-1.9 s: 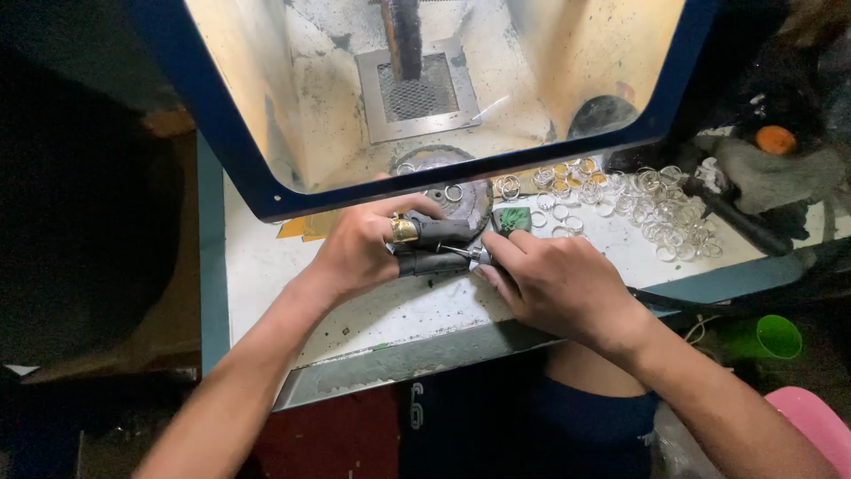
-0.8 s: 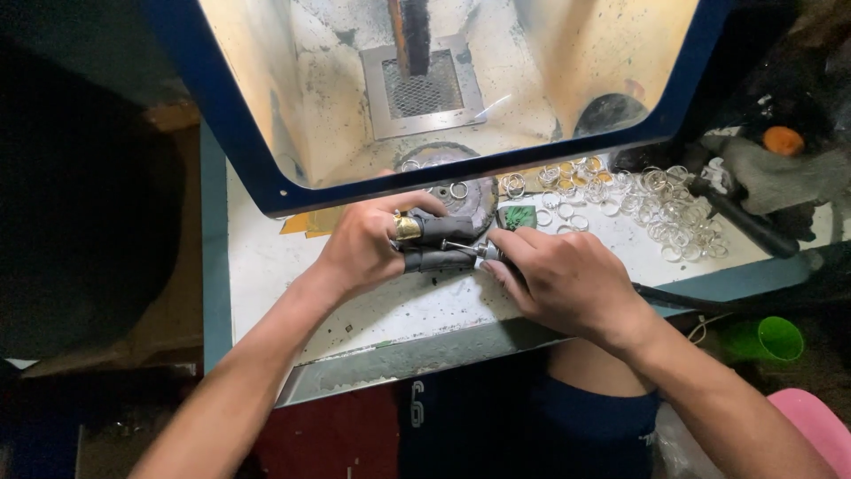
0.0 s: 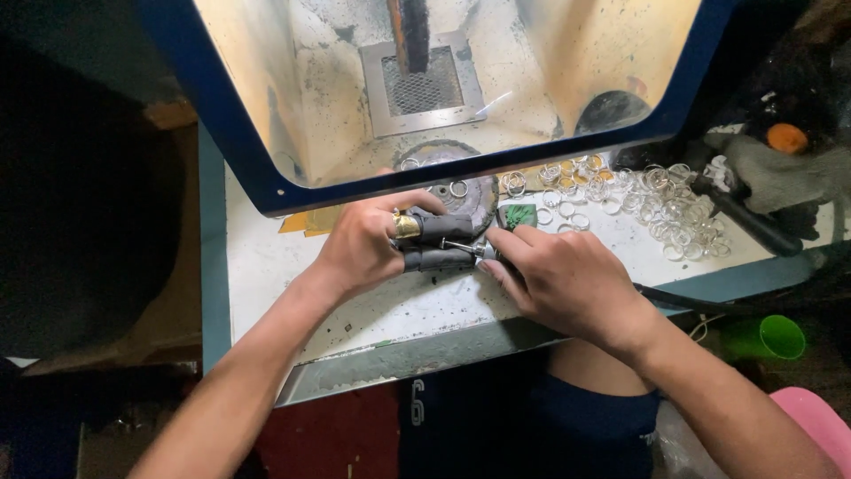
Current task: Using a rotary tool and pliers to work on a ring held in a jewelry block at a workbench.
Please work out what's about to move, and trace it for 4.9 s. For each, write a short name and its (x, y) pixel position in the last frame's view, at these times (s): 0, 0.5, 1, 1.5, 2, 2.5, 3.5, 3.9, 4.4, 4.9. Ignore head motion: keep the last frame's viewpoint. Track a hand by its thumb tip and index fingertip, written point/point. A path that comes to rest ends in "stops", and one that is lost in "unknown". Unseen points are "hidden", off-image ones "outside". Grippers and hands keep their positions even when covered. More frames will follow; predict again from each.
rotary tool handpiece: (492, 251) (493, 251) (493, 250) (492, 249) (492, 250) (494, 249) (492, 252) (493, 251) (493, 250) (524, 255)
right hand: (497, 264)/(489, 235) (496, 263)/(486, 232) (495, 262)/(489, 231) (495, 263)/(489, 236) (494, 265)/(489, 235) (497, 260)/(492, 237) (495, 267)/(489, 234) (495, 260)/(486, 233) (495, 261)/(488, 233) (517, 271)/(518, 234)

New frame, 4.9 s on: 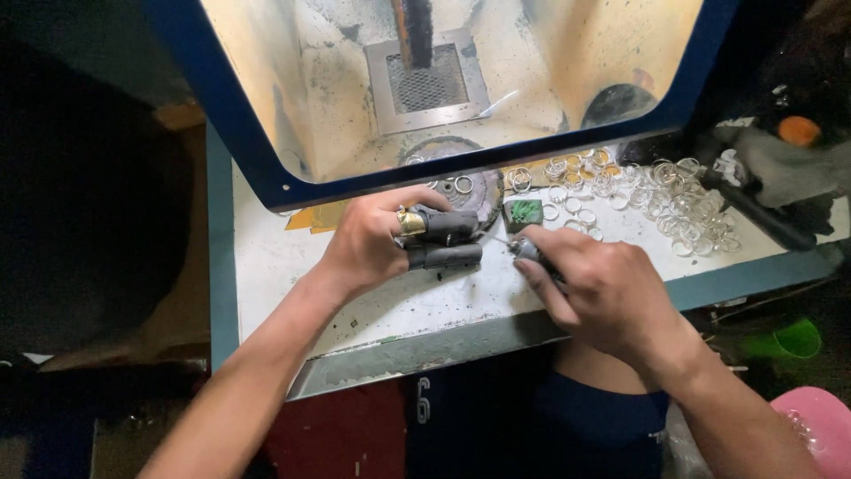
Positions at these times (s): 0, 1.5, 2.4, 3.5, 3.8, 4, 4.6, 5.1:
rotary tool handpiece: (529, 251) (570, 263) (594, 271) (563, 313) (624, 259) (626, 232) (619, 232) (589, 239)
silver ring: (448, 239) (277, 234) stops
left hand: (444, 245)/(446, 223) (264, 304)/(225, 258) (455, 284)/(447, 259) (514, 324)/(522, 288) (464, 259)/(461, 220) (434, 246)/(437, 248) (443, 248)/(423, 217) (427, 270)/(408, 257)
right hand: (522, 267)/(523, 230) (561, 278)/(561, 240) (565, 283)/(578, 253) (525, 330)/(528, 301) (590, 263)/(615, 244) (606, 241)/(625, 206) (597, 248)/(611, 210) (558, 247)/(585, 233)

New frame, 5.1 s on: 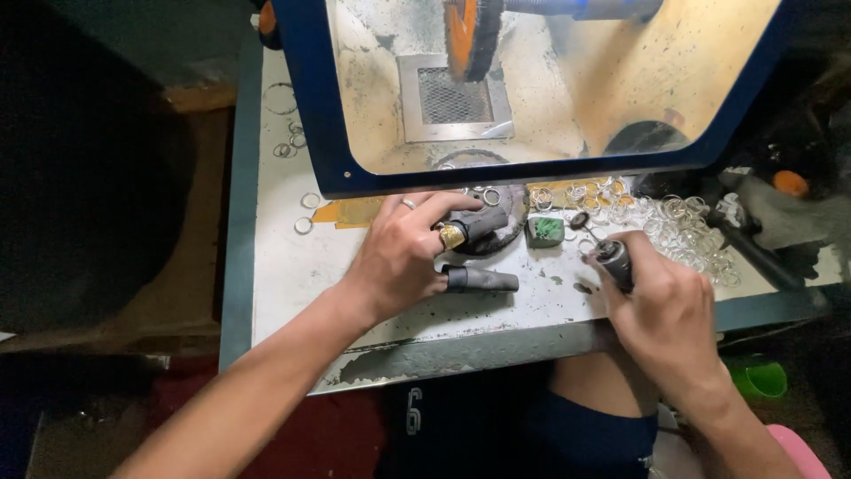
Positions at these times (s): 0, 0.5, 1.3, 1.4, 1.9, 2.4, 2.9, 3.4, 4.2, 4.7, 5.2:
rotary tool handpiece: (616, 261) (517, 251) (497, 242) (495, 241) (538, 255) (608, 267) (599, 265) (601, 261) (529, 264) stops
left hand: (453, 276)/(440, 261) (478, 246)/(476, 248) (474, 252)/(465, 219) (460, 244)/(468, 218) (457, 270)/(453, 254) (449, 265)/(446, 253) (447, 255)/(442, 256) (438, 251)/(443, 255) (482, 252)/(482, 230) (487, 261)/(489, 232) (475, 254)/(491, 232)
right hand: (585, 266)/(611, 255) (505, 264)/(514, 243) (492, 248)/(502, 234) (489, 249)/(500, 233) (509, 263)/(537, 235) (595, 273)/(605, 244) (587, 269)/(603, 248) (589, 269)/(603, 243) (523, 280)/(536, 255) (531, 277)/(526, 250) (534, 276)/(524, 246)

